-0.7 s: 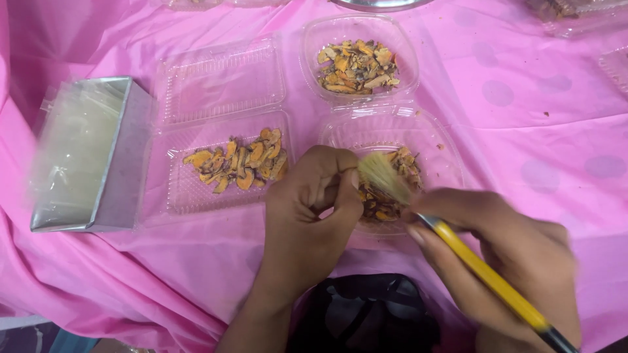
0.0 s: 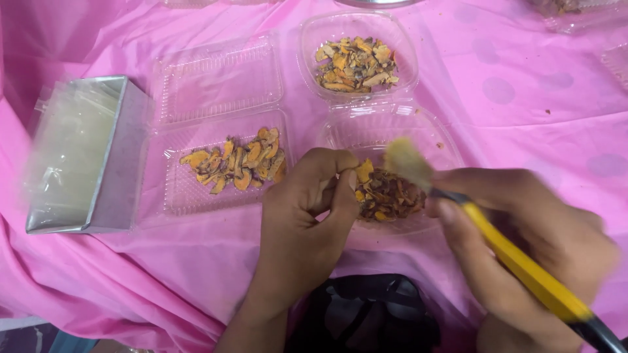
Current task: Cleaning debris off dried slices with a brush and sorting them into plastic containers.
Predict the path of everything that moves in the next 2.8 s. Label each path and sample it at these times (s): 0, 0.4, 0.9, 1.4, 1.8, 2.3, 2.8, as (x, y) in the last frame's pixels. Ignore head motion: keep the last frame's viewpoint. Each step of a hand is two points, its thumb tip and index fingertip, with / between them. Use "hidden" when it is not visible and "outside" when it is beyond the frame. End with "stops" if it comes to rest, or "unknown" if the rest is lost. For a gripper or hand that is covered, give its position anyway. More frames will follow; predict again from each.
yellow-handled brush: (494, 238) (515, 247) (516, 191) (444, 187) (436, 186) (488, 197) (446, 201)
dried orange slice: hidden hidden hidden hidden hidden (412, 171) (383, 187)
left hand: (353, 178)/(363, 172) (352, 180)/(357, 177) (236, 165)/(239, 145) (342, 192)/(343, 201) (345, 195)/(345, 206) (375, 194)/(380, 173) (372, 195)/(374, 197)
right hand: (441, 210)/(440, 186) (450, 219)/(467, 187) (489, 171)/(442, 162) (417, 194)/(416, 204) (430, 186)/(401, 196) (430, 181)/(420, 183) (406, 179)/(395, 167)

